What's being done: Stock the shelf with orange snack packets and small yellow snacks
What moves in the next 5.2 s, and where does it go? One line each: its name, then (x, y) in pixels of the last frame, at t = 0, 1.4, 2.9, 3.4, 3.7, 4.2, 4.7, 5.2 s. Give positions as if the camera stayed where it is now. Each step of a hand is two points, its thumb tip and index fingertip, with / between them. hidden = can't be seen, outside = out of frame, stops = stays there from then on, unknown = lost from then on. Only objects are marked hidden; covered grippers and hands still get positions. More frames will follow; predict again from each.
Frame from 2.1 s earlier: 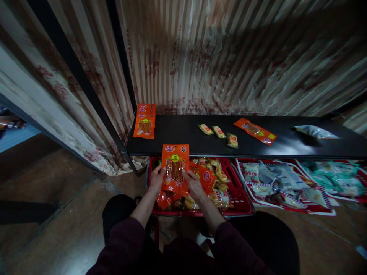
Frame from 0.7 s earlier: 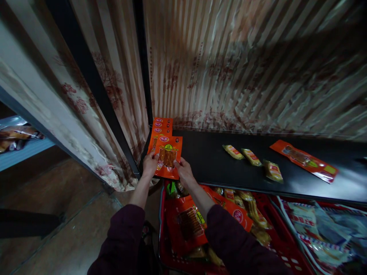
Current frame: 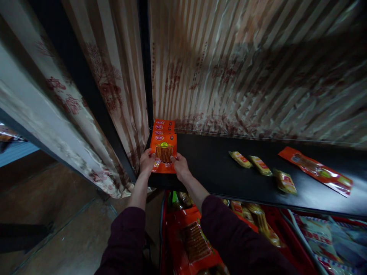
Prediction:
left hand: (155, 153)/(154, 149) (153, 153)/(153, 147) (162, 154)/(158, 146) (162, 154)/(158, 146) (162, 154)/(158, 146) (161, 154)/(157, 146) (173, 160)/(176, 157) (204, 223)/(206, 217)
right hand: (170, 155)/(170, 154) (169, 154)/(172, 146) (170, 143)/(172, 137) (170, 144)/(170, 137) (169, 144)/(169, 139) (171, 145)/(173, 138) (199, 166)/(196, 157) (209, 208)/(204, 195)

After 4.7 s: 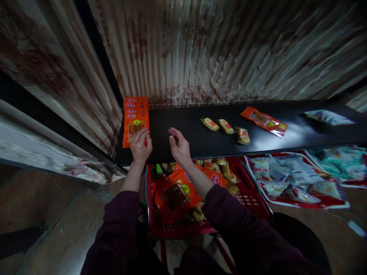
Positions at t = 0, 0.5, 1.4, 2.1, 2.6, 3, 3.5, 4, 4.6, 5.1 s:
orange snack packet: (175, 196) (175, 196) (178, 195) (177, 195) (176, 192) (179, 190) (180, 187) (181, 178) (178, 170) (178, 167)
left hand: (147, 136)/(150, 132) (181, 182)/(183, 177) (177, 195)/(170, 182) (172, 188)/(171, 188) (171, 185)/(171, 187) (172, 181)/(171, 182) (172, 178)/(173, 179) (170, 172)/(171, 172) (166, 168)/(167, 164) (168, 171)/(165, 156)
right hand: (172, 137)/(169, 129) (184, 169)/(179, 161) (202, 201)/(198, 192) (200, 191)/(199, 182) (198, 184)/(198, 183) (201, 178)/(202, 173) (200, 175)/(200, 175) (192, 183)/(192, 179) (188, 189)/(188, 179) (188, 186)/(189, 176)

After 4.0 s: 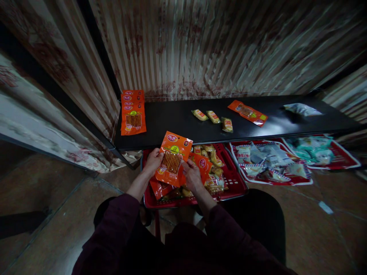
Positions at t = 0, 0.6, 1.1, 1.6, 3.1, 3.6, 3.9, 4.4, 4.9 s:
orange snack packet: (173, 160) (170, 153) (170, 149) (170, 147) (167, 150) (167, 151) (168, 152) (173, 157) (177, 157)
left hand: (163, 154)/(164, 154) (160, 151)/(160, 148) (161, 152)/(159, 140) (162, 152)/(164, 143) (158, 146)/(165, 147) (160, 148)/(164, 149) (160, 149)/(166, 149) (165, 151)/(173, 151) (168, 152)/(175, 152)
right hand: (181, 161)/(181, 159) (177, 164)/(178, 158) (177, 161)/(178, 154) (175, 159)/(176, 150) (164, 165)/(161, 154) (160, 168)/(159, 156) (167, 163)/(163, 154) (184, 145)/(185, 142) (186, 143)/(187, 142)

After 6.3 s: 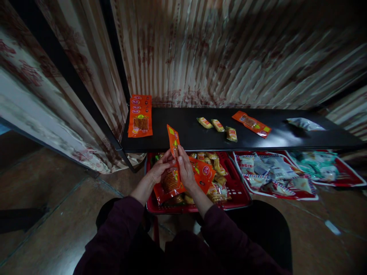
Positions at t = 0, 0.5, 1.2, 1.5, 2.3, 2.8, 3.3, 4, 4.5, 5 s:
orange snack packet: (175, 150) (176, 150) (179, 153) (177, 153) (168, 154) (163, 149) (163, 134) (152, 127) (146, 123) (143, 121)
left hand: (177, 162)/(176, 150) (179, 163)/(176, 147) (175, 159)/(170, 144) (169, 155)/(163, 143) (159, 148)/(157, 149) (155, 146)/(154, 144) (155, 149)/(153, 146) (141, 142)/(141, 139) (136, 136)/(136, 135) (133, 133)/(134, 130)
right hand: (179, 158)/(177, 146) (176, 162)/(178, 146) (187, 153)/(182, 153) (187, 152)/(182, 152) (177, 154)/(173, 154) (171, 150)/(171, 149) (170, 135)/(170, 135) (157, 126)/(157, 125) (151, 123)/(151, 122) (150, 121)/(149, 121)

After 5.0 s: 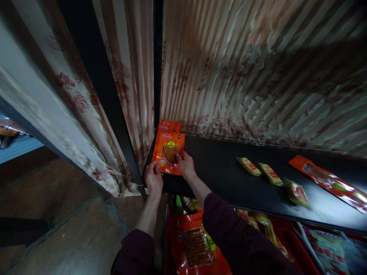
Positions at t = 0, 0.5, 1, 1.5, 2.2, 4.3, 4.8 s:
left hand: (156, 166)/(158, 162) (156, 166)/(158, 162) (160, 168)/(161, 161) (165, 160)/(164, 153) (160, 159)/(161, 154) stops
right hand: (177, 154)/(176, 153) (175, 155)/(175, 154) (175, 155)/(180, 148) (176, 152)/(178, 145) (175, 152)/(175, 146) (176, 138)/(180, 134) unknown

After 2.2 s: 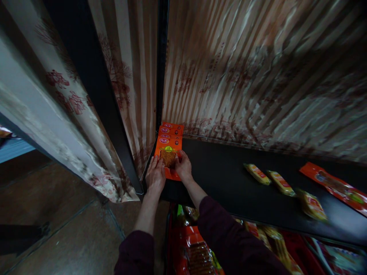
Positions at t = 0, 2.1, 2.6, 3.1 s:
right hand: (177, 157)/(177, 151) (178, 142)/(182, 138) unknown

